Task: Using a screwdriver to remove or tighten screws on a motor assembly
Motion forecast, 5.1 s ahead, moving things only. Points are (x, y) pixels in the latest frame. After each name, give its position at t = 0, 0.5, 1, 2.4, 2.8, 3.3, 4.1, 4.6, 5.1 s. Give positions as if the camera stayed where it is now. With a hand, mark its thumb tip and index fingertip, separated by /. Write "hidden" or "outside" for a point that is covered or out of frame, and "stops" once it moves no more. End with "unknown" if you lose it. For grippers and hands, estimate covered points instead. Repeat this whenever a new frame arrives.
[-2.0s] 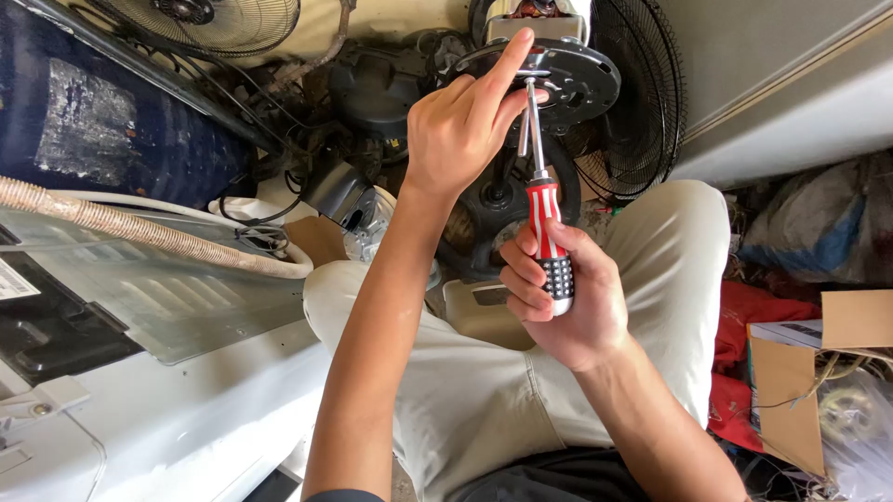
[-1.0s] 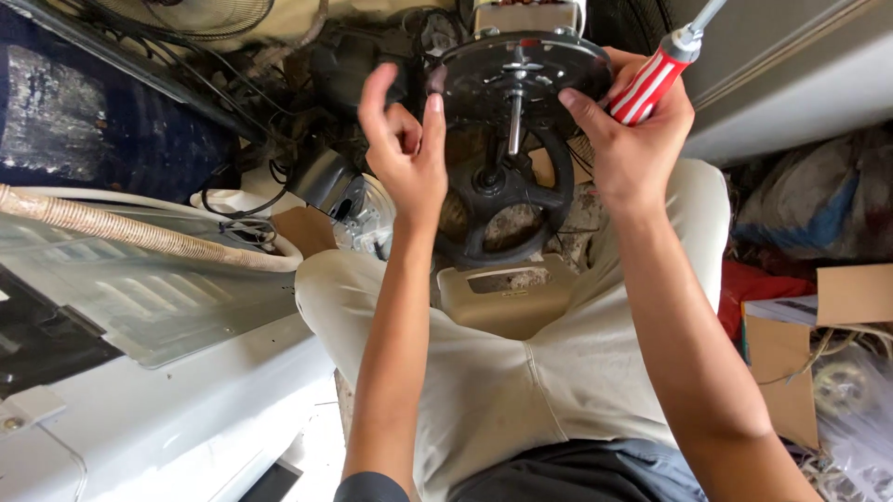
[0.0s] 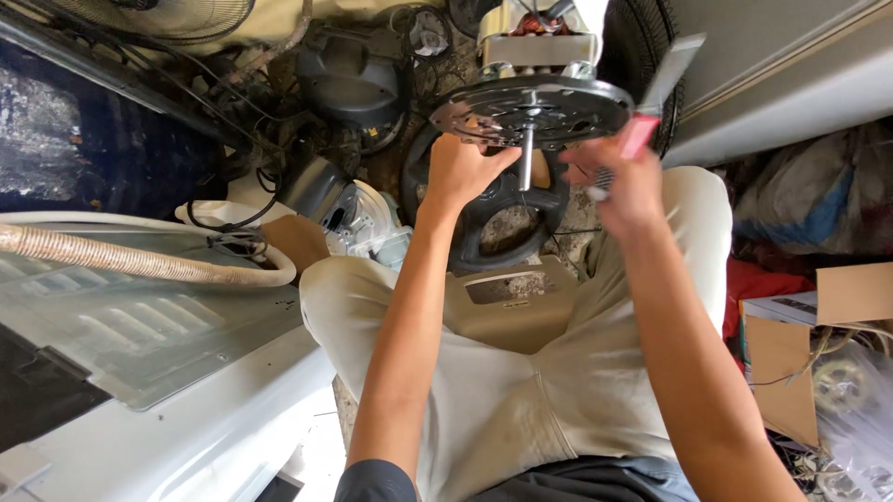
red, white and black flag-pattern screwdriver: (642, 125) hidden hidden hidden hidden hidden (538, 179) (535, 198) (526, 265)
stand fan motor assembly with round black plate: (532, 103) (518, 119) (508, 106) (515, 113) (521, 117) (517, 134) (515, 119) (524, 102) (526, 96)
left hand: (515, 148)/(492, 130) (519, 144)/(498, 129) (515, 138)/(497, 125) (502, 114)/(490, 140) (509, 115)/(516, 97) (493, 137)/(479, 171) (495, 114)/(479, 144) (433, 154)/(435, 139) (494, 127)/(435, 153)
right hand: (585, 143)/(606, 153) (486, 170)/(498, 164) (483, 160)/(495, 159) (482, 160)/(498, 171) (509, 166)/(523, 178) (512, 166)/(512, 177) (520, 195)/(523, 212) (515, 219)/(514, 234) (524, 293)/(519, 293)

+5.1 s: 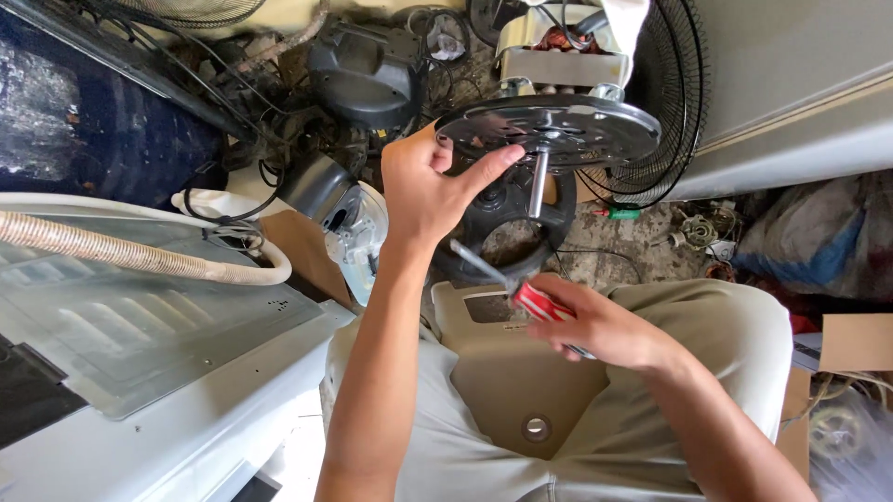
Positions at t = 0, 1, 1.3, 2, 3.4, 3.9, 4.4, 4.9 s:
red, white and black flag-pattern screwdriver: (530, 297) (545, 281) (553, 269) (567, 254) (599, 184) (634, 173) (629, 169) (630, 165)
stand fan motor assembly with round black plate: (548, 125) (563, 115) (578, 108) (589, 97) (599, 69) (606, 57) (607, 51) (618, 45)
left hand: (511, 155)/(445, 175) (521, 141)/(473, 171) (531, 138)/(507, 115) (540, 116)/(482, 151) (549, 45)/(480, 98) (559, 42)/(485, 96) (565, 38)/(488, 91) (575, 40)/(536, 74)
right hand: (526, 328)/(520, 325) (547, 292)/(514, 307) (554, 276)/(517, 285) (573, 260)/(530, 270) (612, 191)/(549, 168) (656, 186)/(582, 156) (650, 179)/(579, 153) (652, 177)/(579, 156)

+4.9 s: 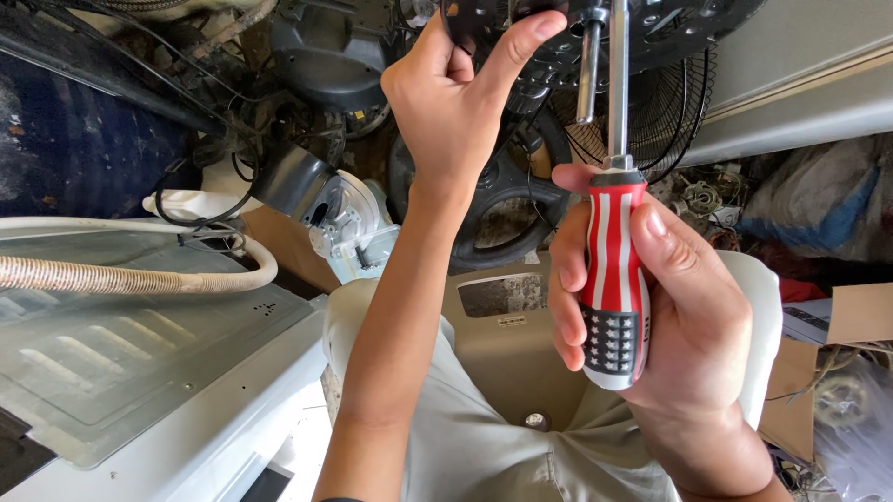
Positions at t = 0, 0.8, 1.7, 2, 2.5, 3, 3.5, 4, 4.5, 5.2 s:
red, white and black flag-pattern screwdriver: (615, 192) (616, 188) (614, 190) (616, 188) (619, 189) (619, 189) (619, 188) (617, 188) (602, 184) (600, 172)
left hand: (546, 25)/(503, 67) (546, 24)/(480, 91) (547, 40)/(469, 99) (557, 43)/(499, 58) (562, 42)/(481, 85) (562, 39)/(489, 80) (561, 37)/(491, 73) (561, 35)/(485, 81) (562, 30)/(490, 69) (563, 21)/(501, 54)
right hand: (643, 214)/(554, 177) (644, 213)/(557, 170) (639, 213)/(559, 175) (641, 209)/(560, 173) (646, 211)/(563, 173) (648, 211)/(564, 173) (646, 207)/(560, 172) (641, 204)/(566, 167) (605, 249)/(576, 197) (630, 223)/(573, 204)

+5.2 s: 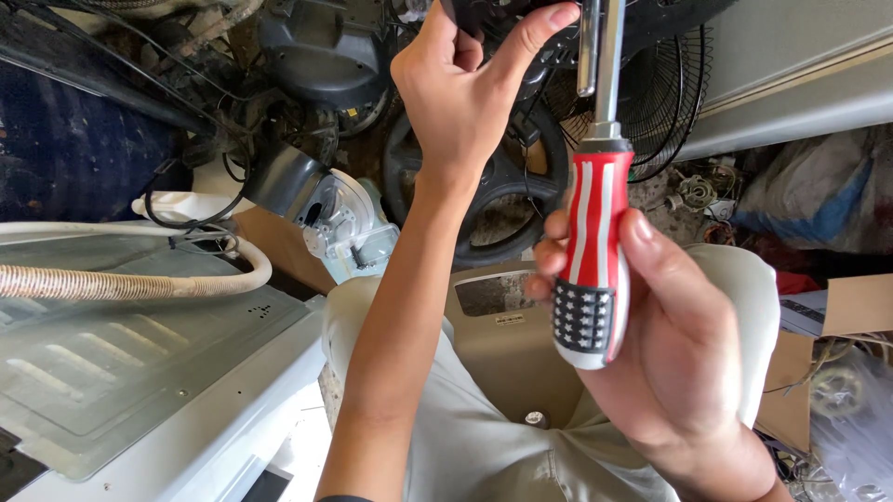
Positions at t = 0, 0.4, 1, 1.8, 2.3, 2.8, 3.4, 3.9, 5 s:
red, white and black flag-pattern screwdriver: (600, 170) (617, 168) (593, 172) (587, 176) (615, 173) (611, 174) (584, 181) (561, 204) (545, 258)
stand fan motor assembly with round black plate: (589, 17) (587, 15) (592, 17) (589, 20) (591, 16) (594, 9) outside outside (554, 42)
left hand: (559, 14)/(495, 49) (557, 14)/(484, 61) (567, 18)/(510, 45) (564, 17)/(486, 71) (564, 15)/(481, 74) (563, 19)/(508, 55) (551, 26)/(474, 81) (534, 45)/(466, 95) (528, 92)/(486, 80)
right hand: (631, 222)/(572, 203) (641, 237)/(594, 192) (623, 230)/(546, 203) (612, 248)/(550, 224) (658, 237)/(564, 208) (644, 211)/(551, 203) (590, 238)/(547, 189) (575, 238)/(514, 241) (549, 283)/(495, 315)

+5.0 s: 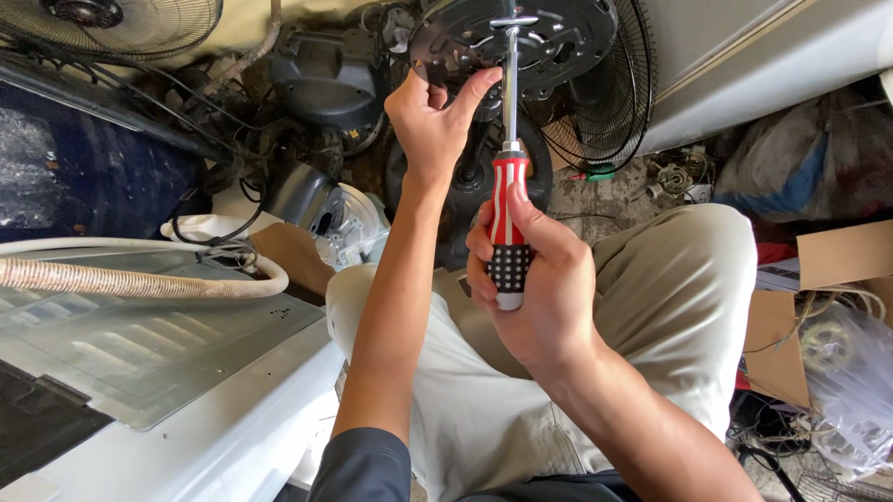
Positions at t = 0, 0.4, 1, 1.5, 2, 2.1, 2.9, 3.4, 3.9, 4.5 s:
red, white and black flag-pattern screwdriver: (511, 170) (517, 167) (514, 177) (524, 173) (505, 270) (602, 224) (630, 81) (623, 82) (549, 195) (426, 216)
stand fan motor assembly with round black plate: (513, 39) (516, 39) (516, 46) (514, 45) (502, 45) (507, 53) (487, 76) (485, 78) stops
left hand: (493, 70)/(462, 66) (495, 68)/(462, 83) (496, 76)/(463, 83) (495, 75)/(462, 79) (481, 73)/(445, 97) (486, 86)/(447, 108) (438, 105)/(434, 94) (361, 124)/(385, 100) (385, 177)/(390, 146) (403, 185)/(431, 160)
right hand: (515, 187)/(479, 221) (533, 184)/(500, 223) (508, 209)/(480, 206) (530, 195)/(502, 236) (494, 307)/(500, 326) (545, 254)/(559, 269) (533, 91)/(582, 103) (536, 90)/(581, 101) (513, 191)/(518, 202) (432, 228)/(422, 204)

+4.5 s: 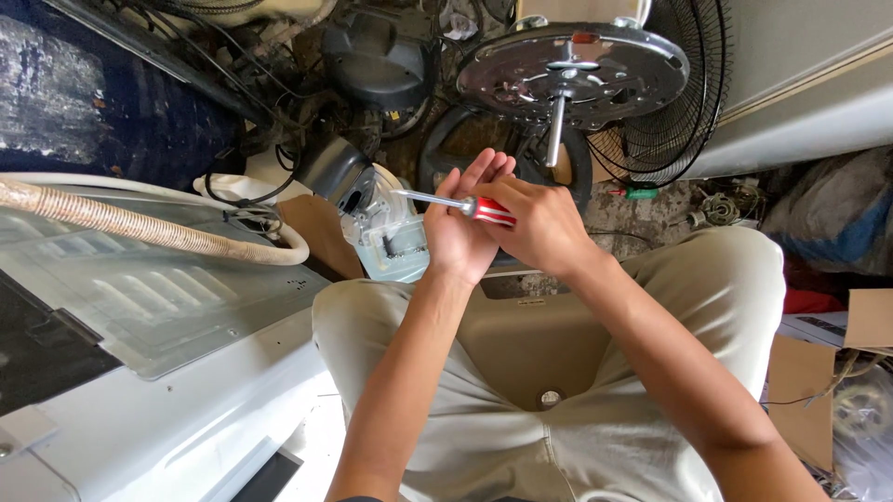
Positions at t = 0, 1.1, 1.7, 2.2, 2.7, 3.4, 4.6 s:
red, white and black flag-pattern screwdriver: (477, 208) (534, 196) (527, 202) (503, 219) (523, 204) (535, 195) (502, 221)
small metal screws: hidden (487, 212) (491, 214) (490, 216) (489, 217) (486, 221) (471, 224)
left hand: (456, 172)/(490, 151) (464, 181)/(503, 151) (466, 181)/(503, 146) (471, 181)/(511, 148) (465, 179)/(505, 144) (473, 181)/(501, 176) (438, 182)/(487, 157)
right hand: (481, 221)/(476, 195) (529, 211)/(531, 201) (523, 221)/(524, 204) (507, 237)/(502, 213) (517, 220)/(513, 192) (522, 213)/(530, 209) (493, 239)/(494, 232)

